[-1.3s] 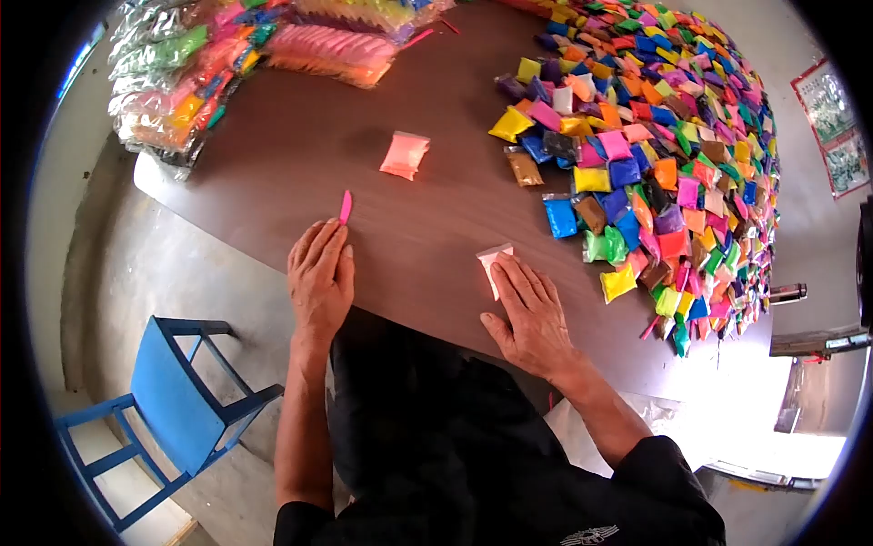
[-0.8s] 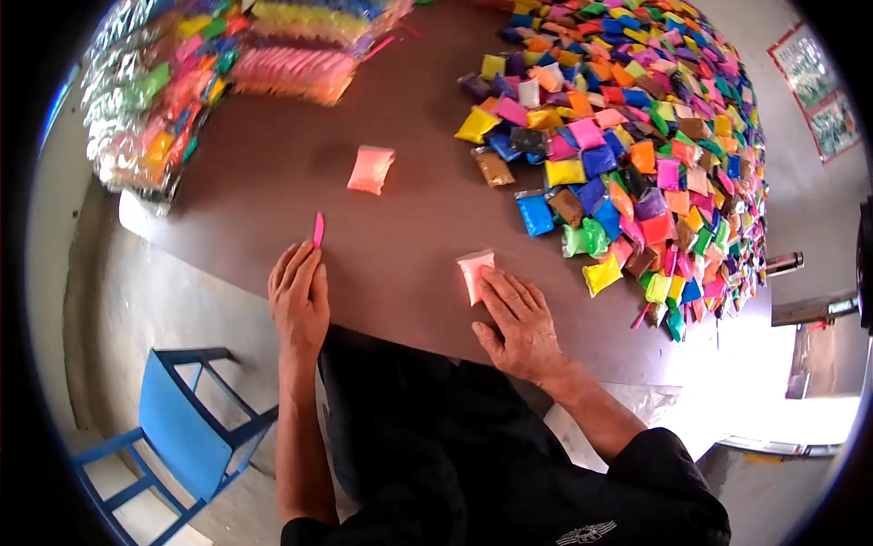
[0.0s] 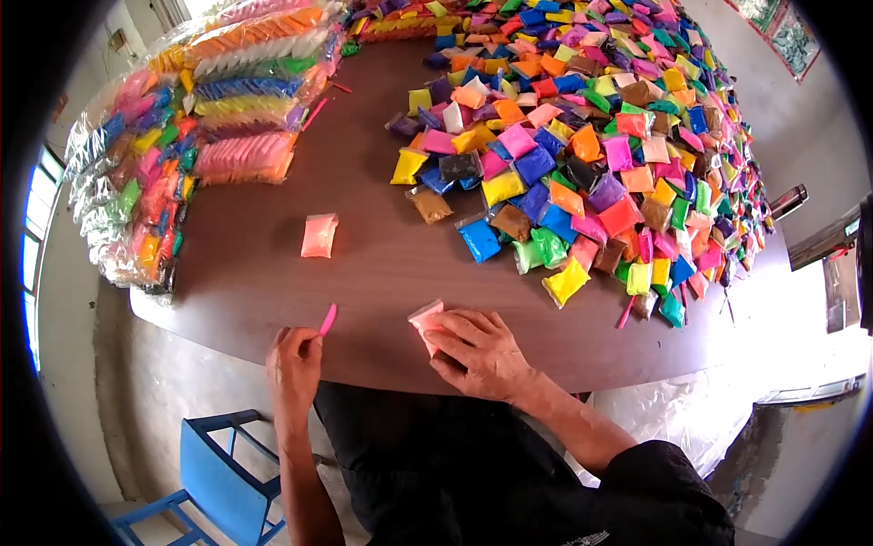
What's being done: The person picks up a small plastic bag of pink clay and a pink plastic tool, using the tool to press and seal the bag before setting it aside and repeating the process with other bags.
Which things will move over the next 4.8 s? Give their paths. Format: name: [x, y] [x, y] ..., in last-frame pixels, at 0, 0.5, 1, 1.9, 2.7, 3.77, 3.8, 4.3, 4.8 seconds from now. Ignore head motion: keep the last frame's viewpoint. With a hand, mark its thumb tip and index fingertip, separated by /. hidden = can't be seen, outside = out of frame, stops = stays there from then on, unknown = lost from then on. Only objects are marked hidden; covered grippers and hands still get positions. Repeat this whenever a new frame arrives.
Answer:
pink plastic sculpting tool: [327, 324] [332, 323] [366, 353] [389, 361] [402, 307] [408, 307] [408, 306] [413, 313] [412, 324]
left hand: [314, 339]/[312, 335] [338, 341]/[331, 337] [352, 364]/[350, 362] [379, 373]/[374, 375] [387, 317]/[387, 315] [393, 317]/[390, 318] [392, 316]/[389, 317] [398, 326]/[393, 328] [398, 336]/[395, 338]

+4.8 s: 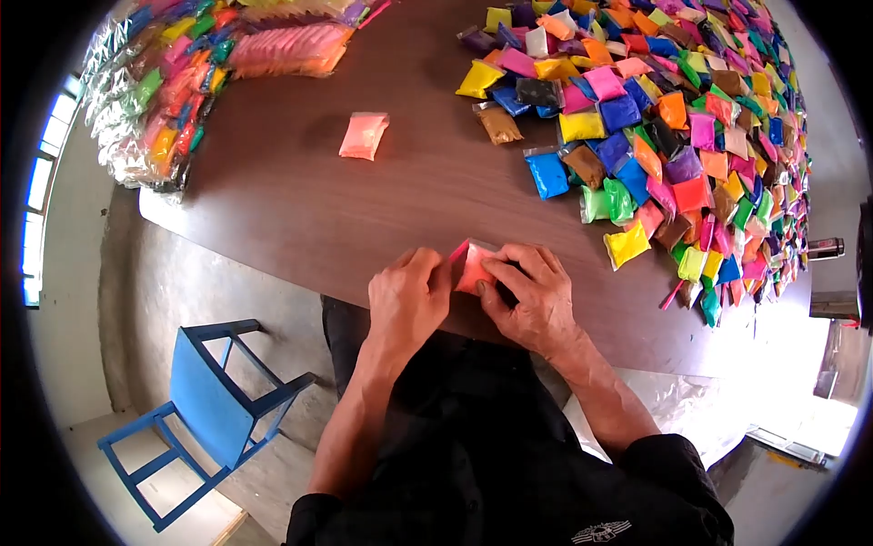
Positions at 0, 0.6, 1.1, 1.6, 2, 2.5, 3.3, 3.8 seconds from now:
pink plastic sculpting tool: [457, 251] [439, 255] [438, 257] [456, 271] [457, 269] [449, 265] [457, 271] [449, 253]
left hand: [438, 263]/[435, 264] [428, 271]/[424, 274] [426, 273]/[422, 276] [443, 283]/[438, 288] [448, 284]/[443, 285] [438, 280]/[432, 284] [446, 286]/[441, 287] [439, 269]/[432, 275]

